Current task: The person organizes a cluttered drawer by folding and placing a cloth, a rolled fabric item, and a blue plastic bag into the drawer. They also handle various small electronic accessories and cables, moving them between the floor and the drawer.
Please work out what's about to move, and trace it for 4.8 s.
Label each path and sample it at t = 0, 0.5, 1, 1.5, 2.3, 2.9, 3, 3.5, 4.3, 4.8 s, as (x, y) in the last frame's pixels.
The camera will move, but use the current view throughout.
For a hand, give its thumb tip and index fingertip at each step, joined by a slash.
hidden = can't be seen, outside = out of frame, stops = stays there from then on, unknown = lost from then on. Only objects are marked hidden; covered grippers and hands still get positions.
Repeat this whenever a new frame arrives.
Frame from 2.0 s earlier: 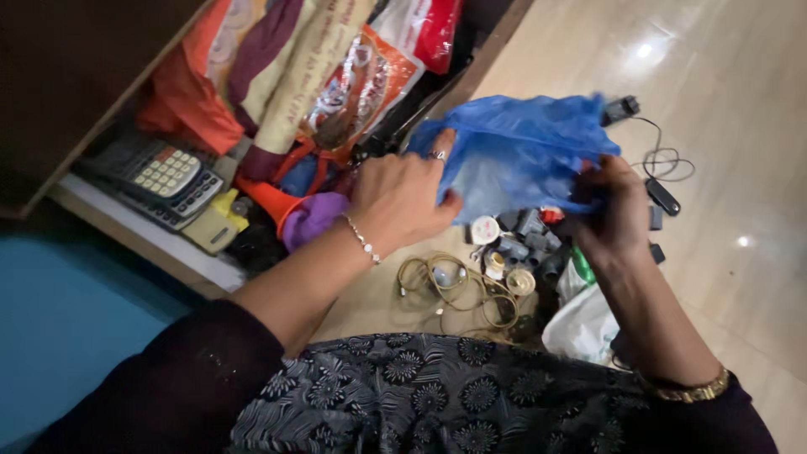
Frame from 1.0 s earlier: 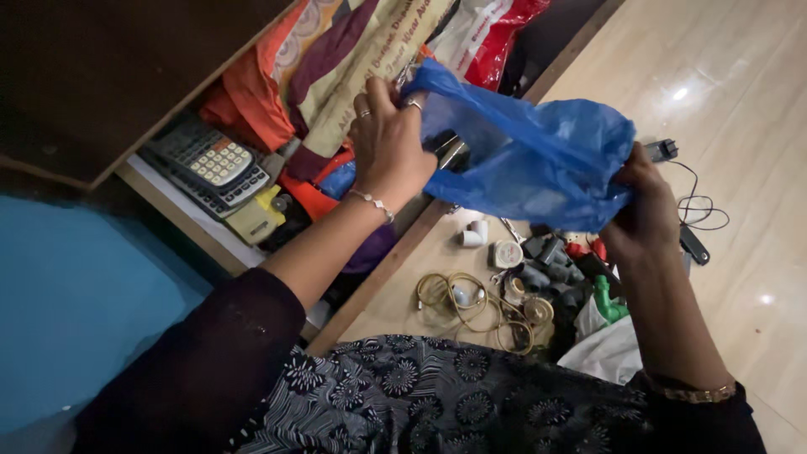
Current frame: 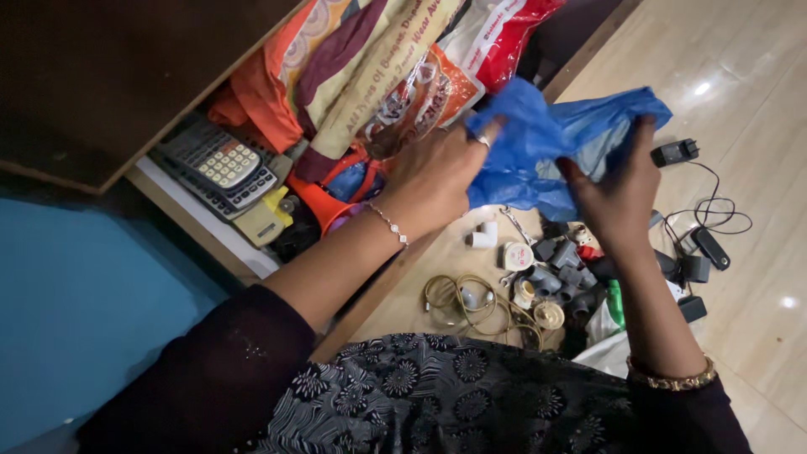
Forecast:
blue plastic bag: (549, 151) (492, 126) (458, 137) (506, 152) (452, 108) (422, 120) (422, 120) (418, 127) (416, 118) (405, 108)
left hand: (456, 175)/(498, 119) (444, 121)/(439, 84) (400, 97)/(402, 75) (447, 169)/(450, 137) (368, 153)/(376, 91) (382, 187)/(355, 100) (387, 189)/(357, 96) (364, 175)/(340, 102) (384, 153)/(381, 99) (452, 171)/(494, 137)
right hand: (565, 162)/(650, 114) (539, 192)/(583, 121) (547, 199)/(538, 144) (559, 168)/(591, 121) (524, 115)/(542, 55) (469, 89)/(445, 63) (466, 94)/(445, 57) (452, 156)/(439, 113) (495, 127)/(495, 95) (636, 274)/(645, 252)

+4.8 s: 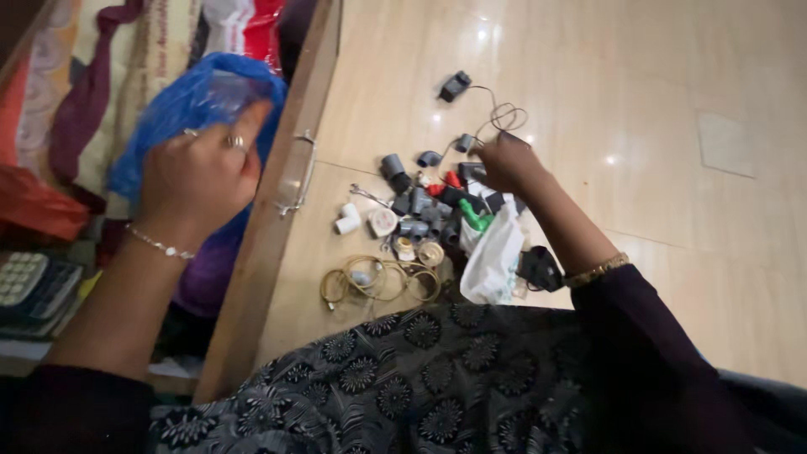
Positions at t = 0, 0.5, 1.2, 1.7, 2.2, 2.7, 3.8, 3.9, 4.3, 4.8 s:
blue plastic bag: (202, 120) (180, 149) stops
black cloth mask: (540, 267) (540, 267) (540, 243) (539, 266) (536, 213) (556, 234) (452, 191) (449, 157) (442, 161) (483, 218)
left hand: (251, 149)/(267, 101) (249, 182)/(281, 140) (315, 214)/(317, 160) (316, 212)/(326, 160) (324, 207)/(336, 160) (326, 204)/(335, 167) (274, 203)/(267, 161) (282, 215)/(276, 168) (290, 211)/(296, 182) (396, 224)/(396, 210)
right hand: (476, 175)/(473, 155) (490, 274)/(525, 252) (537, 247)/(547, 238) (536, 270)/(539, 267) (545, 219)/(534, 210) (553, 238)/(542, 227) (462, 210)/(460, 210) (458, 204)/(458, 201) (466, 190)/(457, 193) (502, 232)/(497, 232)

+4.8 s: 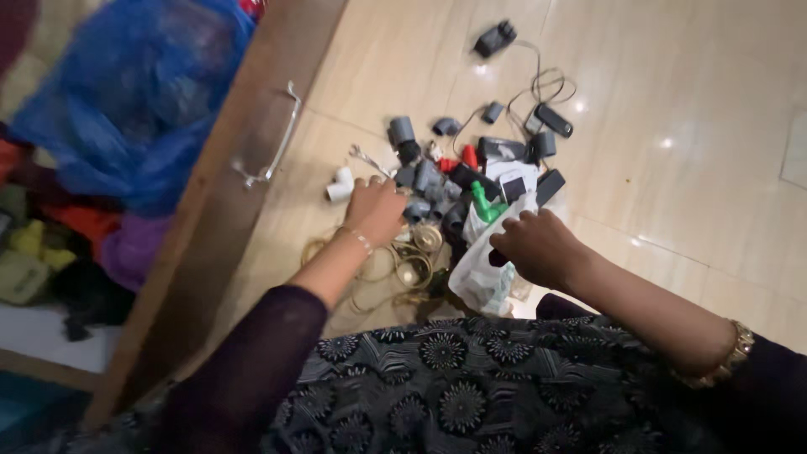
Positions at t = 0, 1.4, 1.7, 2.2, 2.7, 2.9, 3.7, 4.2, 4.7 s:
black cloth mask: (501, 252) (430, 201) (496, 165) (452, 195) (445, 206) (471, 167) (421, 193) (450, 203) (610, 124)
gray T-shaped pipe fitting: (416, 208) (411, 210) (419, 199) (417, 207) (413, 228) (418, 202) (395, 187) (400, 177) (380, 169)
left hand: (396, 213)/(399, 198) (400, 172)/(422, 177) (401, 175)/(409, 172) (418, 224)/(410, 189) (411, 240)/(412, 210) (419, 223)/(396, 190) (395, 178)/(405, 170) (401, 201)/(382, 148) (392, 194)/(376, 138)
right hand: (513, 251)/(506, 249) (444, 231)/(435, 184) (485, 169)/(492, 157) (438, 220)/(434, 207) (436, 229)/(437, 215) (454, 183)/(450, 161) (441, 227)/(423, 174) (431, 210)/(423, 208) (622, 112)/(617, 101)

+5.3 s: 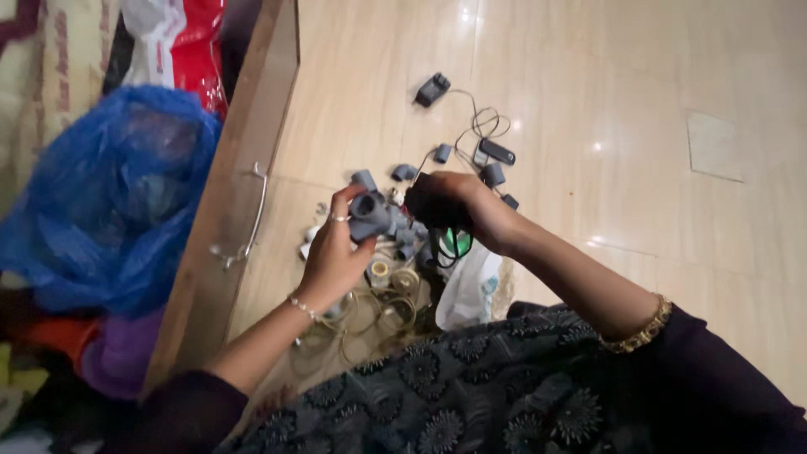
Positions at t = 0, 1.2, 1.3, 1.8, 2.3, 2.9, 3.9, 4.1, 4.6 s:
black cloth mask: (435, 207) (410, 219) (415, 215) (391, 216) (439, 189) (439, 215) (455, 196) (446, 205) (410, 203)
gray T-shaped pipe fitting: (368, 214) (392, 226) (394, 223) (380, 209) (381, 198) (391, 213) (414, 222) (398, 208) (395, 180)
left hand: (374, 238)/(361, 189) (383, 239)/(389, 201) (387, 239)/(390, 201) (388, 227)/(383, 195) (379, 207)/(377, 198) (402, 234)/(387, 211) (400, 236)/(396, 229) (393, 225)/(373, 207) (398, 216)/(405, 203)
right hand: (440, 192)/(422, 193) (401, 236)/(402, 217) (404, 226)/(405, 220) (409, 244)/(378, 212) (433, 201)/(434, 182) (427, 210)/(415, 217) (448, 184)/(436, 188) (458, 179)/(434, 193) (442, 230)/(420, 195)

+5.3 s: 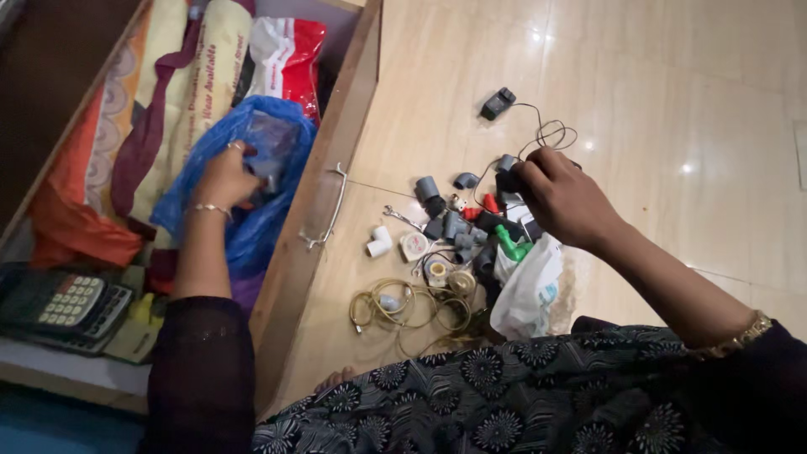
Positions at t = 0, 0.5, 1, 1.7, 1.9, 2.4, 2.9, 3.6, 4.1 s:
black cloth mask: (512, 184) (571, 229) (543, 314) (502, 286) (494, 279) (542, 258) (524, 277) (521, 282) (582, 219)
gray T-shaped pipe fitting: (262, 180) (276, 183) (288, 187) stops
yellow tape measure with strap: hidden hidden hidden (502, 313) (502, 313) (502, 313) (501, 270) (504, 273) (558, 207)
white plastic bag: (528, 288) (528, 288) (545, 275) (494, 237) (493, 225) (504, 228) (494, 226) (498, 222) (502, 223)
coiled yellowish cable: (401, 313) (401, 313) (421, 307) (424, 292) (419, 276) (390, 258) stops
green plastic tap: (511, 243) (511, 243) (511, 243) (483, 202) (485, 185) (494, 180) stops
left hand: (260, 182)/(253, 155) (280, 110)/(274, 95) (397, 288)/(366, 269) (404, 249)/(368, 243) (403, 245)/(370, 235) (509, 382)/(522, 362) (482, 300)/(486, 280) (479, 284)/(484, 272) (508, 258)/(495, 248)
right hand: (522, 192)/(517, 170) (575, 240)/(572, 239) (520, 317)/(523, 308) (475, 262)/(486, 252) (473, 249)/(489, 238) (528, 239)/(529, 247) (518, 260)/(524, 274) (507, 266)/(514, 280) (569, 203)/(573, 213)

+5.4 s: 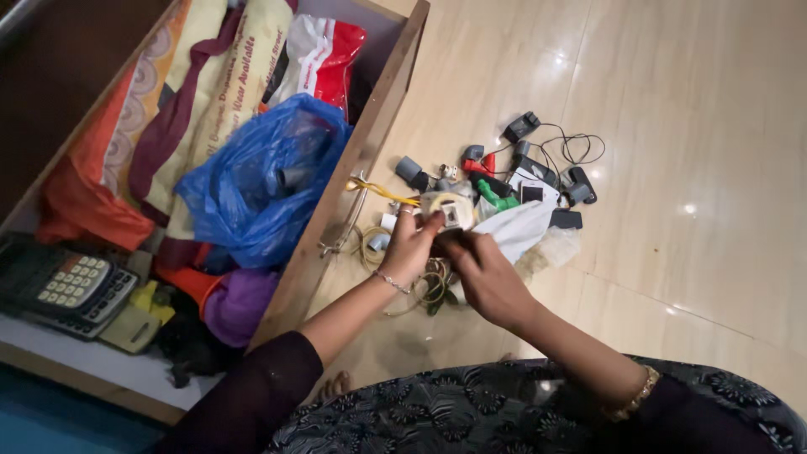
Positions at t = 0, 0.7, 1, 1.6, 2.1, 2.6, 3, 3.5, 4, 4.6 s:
black cloth mask: (451, 243) (453, 225) (442, 237) (433, 233) (448, 258) (471, 219) (436, 225) (455, 204) (515, 185) (522, 160)
yellow tape measure with strap: (448, 212) (435, 238) (429, 247) (419, 242) (435, 232) (424, 214) (432, 206) (430, 217) (431, 218) (323, 150)
left hand: (442, 215)/(435, 200) (421, 217)/(454, 225) (411, 219)/(448, 228) (406, 215)/(437, 228) (423, 226)/(433, 212) (445, 241)/(411, 180) (437, 245)/(422, 174) (441, 256)/(432, 183) (439, 258)/(443, 192) (370, 172)/(301, 102)
right hand: (467, 259)/(456, 234) (454, 236)/(454, 213) (450, 251)/(444, 224) (443, 255)/(437, 222) (458, 233)/(448, 226) (478, 210)/(468, 196) (442, 260)/(422, 236) (469, 216)/(454, 188) (524, 196)/(517, 187) (524, 167)/(522, 155)

